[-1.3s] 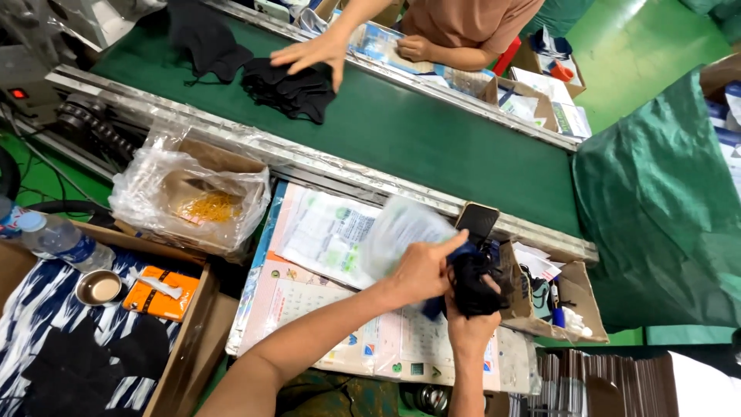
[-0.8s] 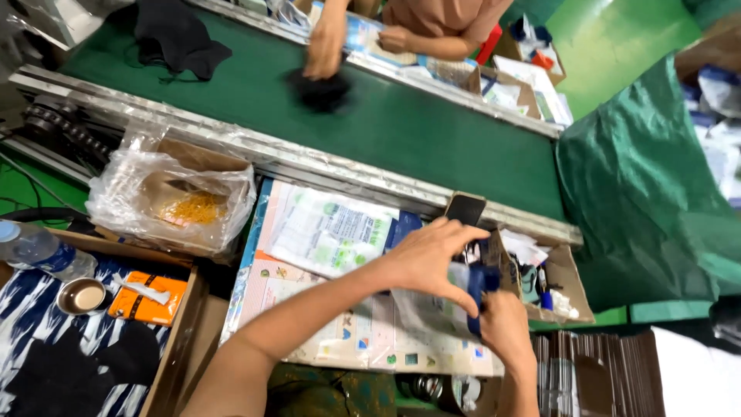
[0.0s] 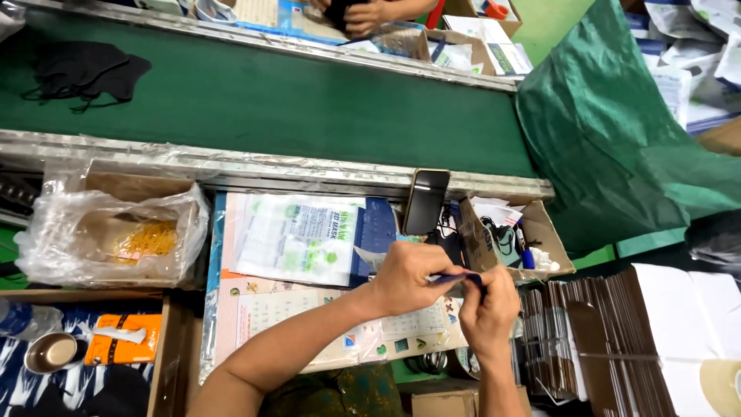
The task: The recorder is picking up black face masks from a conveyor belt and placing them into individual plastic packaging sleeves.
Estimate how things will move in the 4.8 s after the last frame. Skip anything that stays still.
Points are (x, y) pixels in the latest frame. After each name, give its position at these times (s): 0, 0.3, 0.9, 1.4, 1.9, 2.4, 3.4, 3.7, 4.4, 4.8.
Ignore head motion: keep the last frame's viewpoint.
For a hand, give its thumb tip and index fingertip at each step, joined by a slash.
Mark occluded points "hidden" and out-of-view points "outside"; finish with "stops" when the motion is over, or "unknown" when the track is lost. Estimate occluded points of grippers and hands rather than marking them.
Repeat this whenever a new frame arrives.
white and blue plastic sleeve: (417, 278) (411, 260) hidden hidden hidden hidden hidden hidden hidden hidden
bunch of black face masks: (90, 72) (90, 72) (90, 72) (90, 72) (90, 72) (90, 72) (198, 79) (344, 148) (463, 267) (420, 296)
left hand: (461, 280)/(456, 274) (432, 241)/(431, 244) (355, 191)/(341, 138) (317, 176)/(312, 148) (309, 166)/(308, 142) (293, 140)/(291, 113) (215, 96)/(206, 68) (319, 156)/(322, 142) (415, 322)/(404, 273) (402, 319)/(397, 265)
right hand: (468, 275)/(474, 281) (454, 270)/(463, 273) outside/(735, 92) (430, 257)/(423, 259) (415, 271)/(412, 275) (416, 269)/(412, 273) (423, 263)/(419, 269) (430, 228)/(454, 185) (469, 286)/(483, 271) (418, 323)/(447, 282)

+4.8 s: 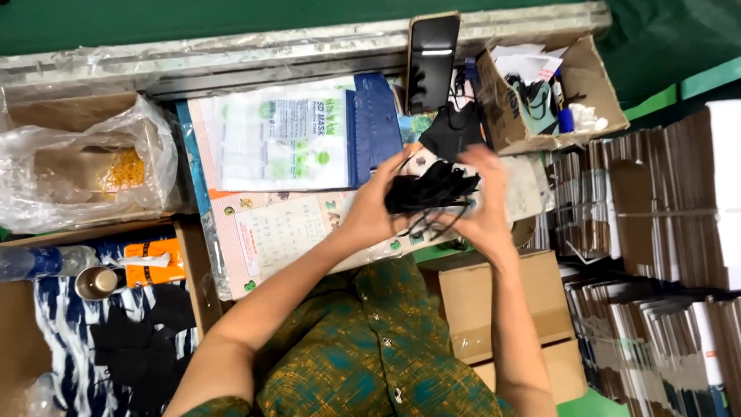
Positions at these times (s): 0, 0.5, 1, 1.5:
bunch of black face masks: (431, 191) (432, 209) (458, 161) (456, 164)
white and blue plastic sleeve: (287, 139) (287, 139) (284, 133) (326, 122)
left hand: (415, 210)/(404, 149) (422, 225)/(438, 165) (375, 141)/(361, 125) (387, 154)/(383, 137)
right hand: (435, 212)/(469, 162) (422, 213)/(435, 160) (444, 177)/(458, 157) (450, 165)/(468, 140)

